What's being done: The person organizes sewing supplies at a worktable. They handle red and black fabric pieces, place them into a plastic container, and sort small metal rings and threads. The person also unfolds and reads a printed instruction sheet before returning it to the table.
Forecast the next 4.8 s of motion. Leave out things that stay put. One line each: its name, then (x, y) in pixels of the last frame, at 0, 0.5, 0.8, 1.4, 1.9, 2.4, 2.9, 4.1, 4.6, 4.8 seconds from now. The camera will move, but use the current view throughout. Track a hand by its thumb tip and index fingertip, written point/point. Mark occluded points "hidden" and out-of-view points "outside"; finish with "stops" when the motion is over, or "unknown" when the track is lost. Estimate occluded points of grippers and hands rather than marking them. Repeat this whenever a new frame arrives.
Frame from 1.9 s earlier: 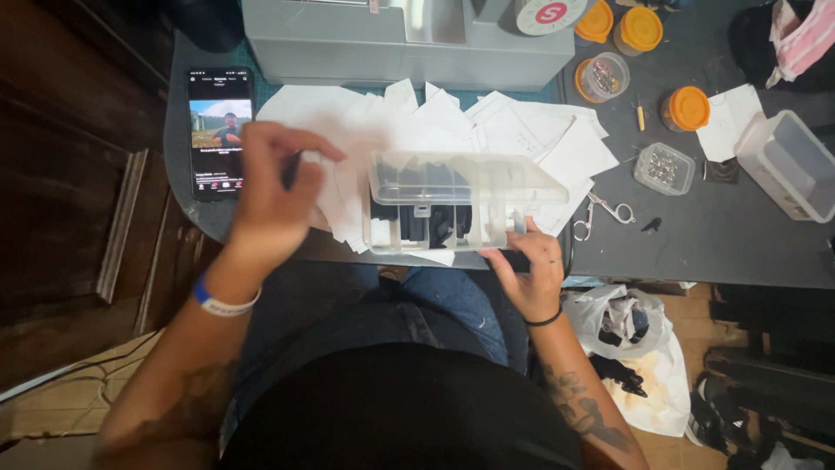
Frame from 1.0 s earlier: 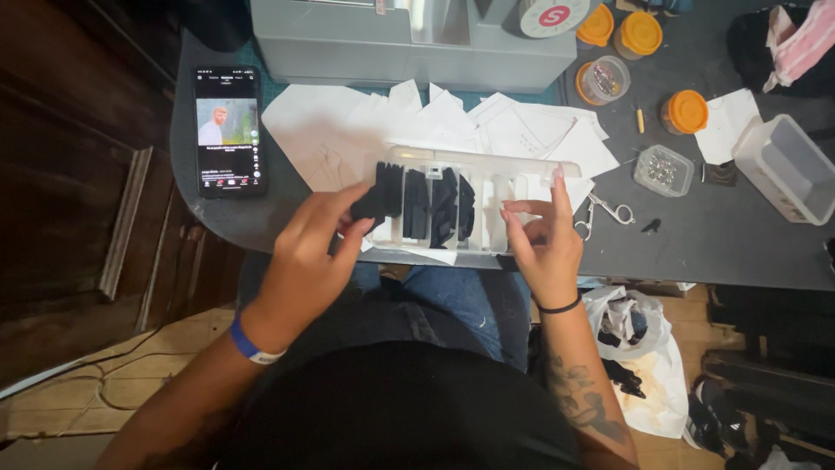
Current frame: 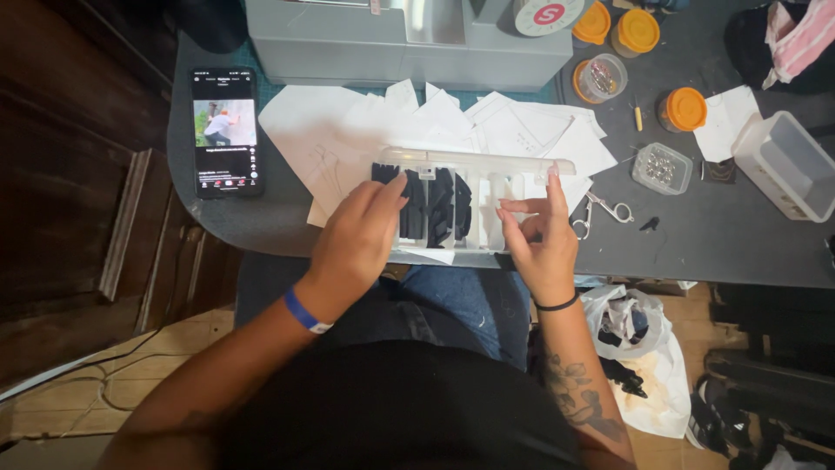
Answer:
left hand: (403, 204)/(407, 181) (408, 206)/(388, 188) (403, 228)/(401, 195) (396, 209)/(390, 183) (399, 213)/(398, 191) (399, 215)/(401, 190) (387, 215)/(402, 199) (390, 206)/(392, 182) (405, 190)/(381, 190) (400, 188)/(382, 198)
right hand: (506, 214)/(559, 171) (505, 213)/(557, 172) (506, 213)/(556, 172) (508, 213)/(554, 172) (506, 212)/(551, 172) (506, 211)/(550, 173) (506, 211)/(548, 172) (507, 213)/(542, 177) stops

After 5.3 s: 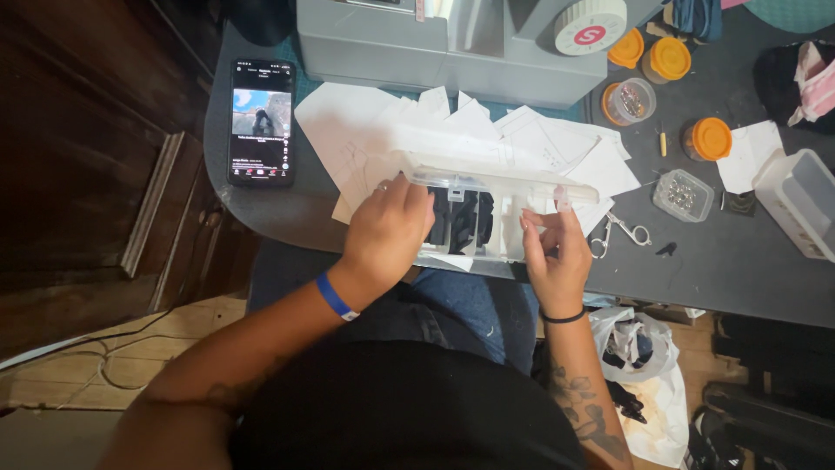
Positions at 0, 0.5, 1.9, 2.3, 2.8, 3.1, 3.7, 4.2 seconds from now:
clear plastic compartment box with hinged lid: (489, 219) (489, 219) (472, 216) (478, 215) (471, 214) (472, 210) (504, 224) (500, 223)
left hand: (425, 195)/(414, 202) (420, 203)/(402, 217) (416, 248)/(393, 196) (428, 272)/(432, 218) (405, 248)/(432, 230) (400, 249)/(437, 245) (412, 278)/(447, 270) (428, 246)/(449, 234)
right hand: (527, 222)/(562, 194) (525, 219)/(559, 191) (554, 249)/(570, 241) (530, 248)/(561, 212) (519, 258)/(537, 221) (517, 258)/(540, 231) (549, 251)/(575, 256) (554, 259)/(572, 254)

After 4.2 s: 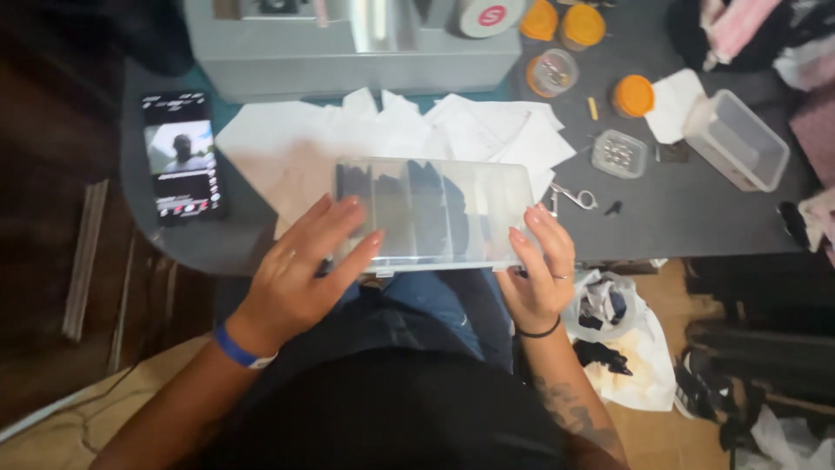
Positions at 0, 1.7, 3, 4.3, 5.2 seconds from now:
white printed paper sheet: (673, 104) (673, 104) (680, 115) (408, 249) (410, 230)
left hand: (365, 252)/(381, 237) (347, 223)/(346, 215) (342, 224)/(344, 214) (386, 244)/(385, 248) (371, 249)/(379, 241)
right hand: (501, 239)/(514, 232) (662, 12)/(686, 3) (692, 96)/(699, 85) (436, 292)/(442, 235) (403, 307)/(425, 248)

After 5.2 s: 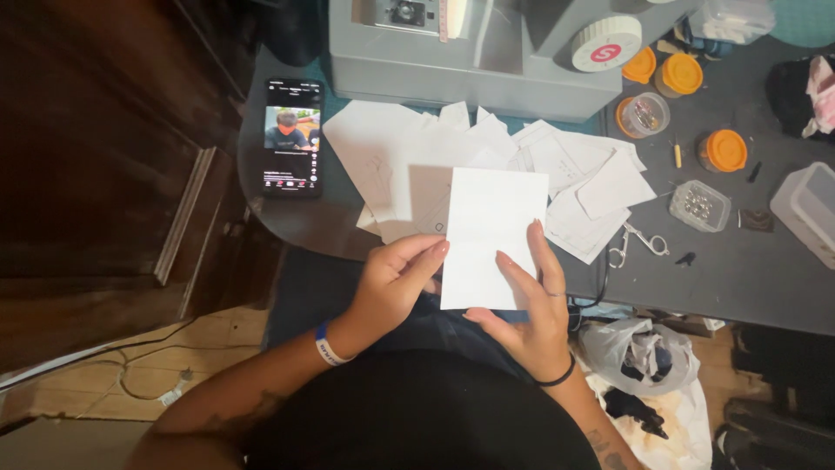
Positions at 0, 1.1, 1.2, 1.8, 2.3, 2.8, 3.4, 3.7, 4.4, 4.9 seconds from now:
white printed paper sheet: (493, 239) (488, 245) (488, 243) (488, 253) (488, 263) (509, 242) (495, 214) (486, 223) (521, 215) (524, 221)
left hand: (449, 250)/(456, 244) (438, 244)/(445, 243) (440, 243)/(445, 242) (440, 246)/(444, 242) (453, 255)/(452, 237) (455, 251)/(470, 245) (404, 209)/(414, 219) (416, 209)/(422, 222) (495, 292)/(498, 244) (499, 303)/(497, 251)
right hand: (466, 312)/(502, 259) (539, 280)/(544, 250) (553, 283)/(542, 252) (536, 285)/(531, 254) (532, 277)/(540, 262) (558, 263)/(570, 249) (551, 261)/(565, 243) (531, 268)/(559, 244) (500, 300)/(515, 259) (491, 311)/(520, 260)

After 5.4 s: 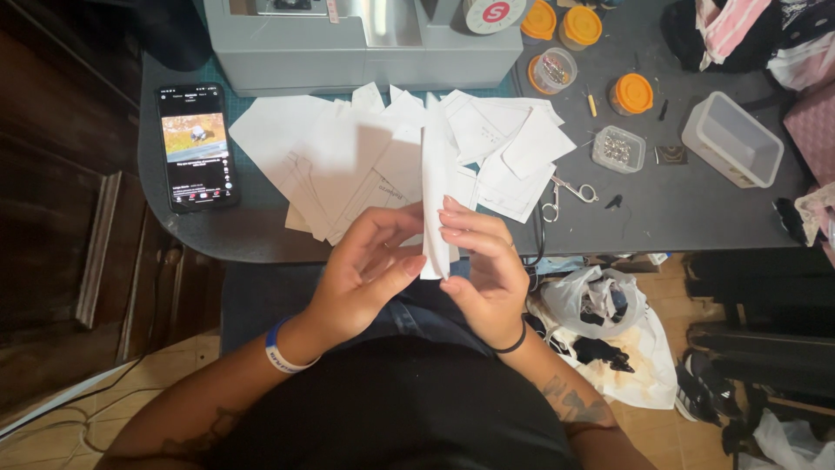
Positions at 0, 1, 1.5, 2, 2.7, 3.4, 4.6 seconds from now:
white printed paper sheet: (438, 189) (495, 174) (486, 156) (484, 179) (458, 159) (466, 162) (469, 178)
left hand: (422, 263)/(418, 224) (355, 231)/(348, 217) (336, 229)/(334, 200) (395, 163)/(425, 142) (422, 139)/(435, 140) (388, 158)/(411, 151) (419, 187)/(424, 157)

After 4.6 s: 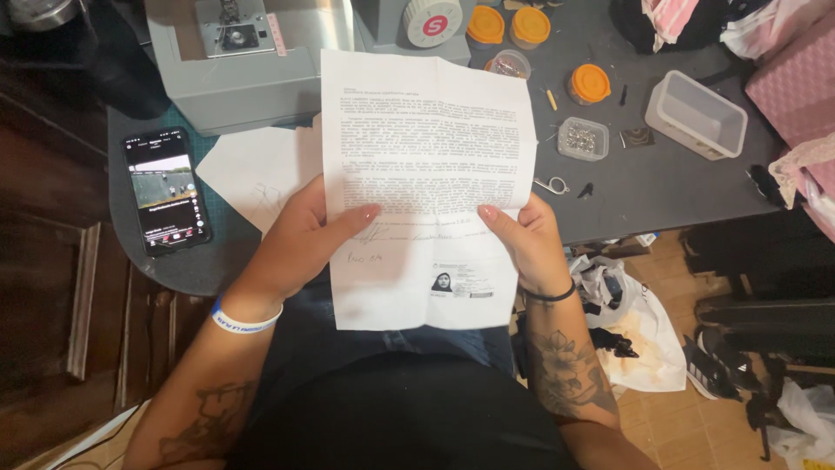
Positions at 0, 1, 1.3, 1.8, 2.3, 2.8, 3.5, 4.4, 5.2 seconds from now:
white printed paper sheet: (427, 191) (545, 162) (536, 160) (481, 181) (470, 249) (438, 252) (415, 246) (451, 268) (469, 290)
left hand: (375, 206)/(379, 177) (459, 241)/(478, 181) (456, 237)/(476, 180) (427, 194)/(436, 174) (373, 161)/(401, 155) (443, 234)/(444, 220) (404, 237)/(403, 208) (475, 285)/(465, 272) (465, 242)/(487, 258)
right hand: (477, 202)/(482, 187) (606, 182)/(613, 146) (597, 185)/(605, 149) (537, 196)/(548, 178) (544, 210)/(523, 209) (423, 258)/(411, 222) (445, 291)/(445, 233) (515, 240)/(479, 218) (435, 323)/(474, 248)

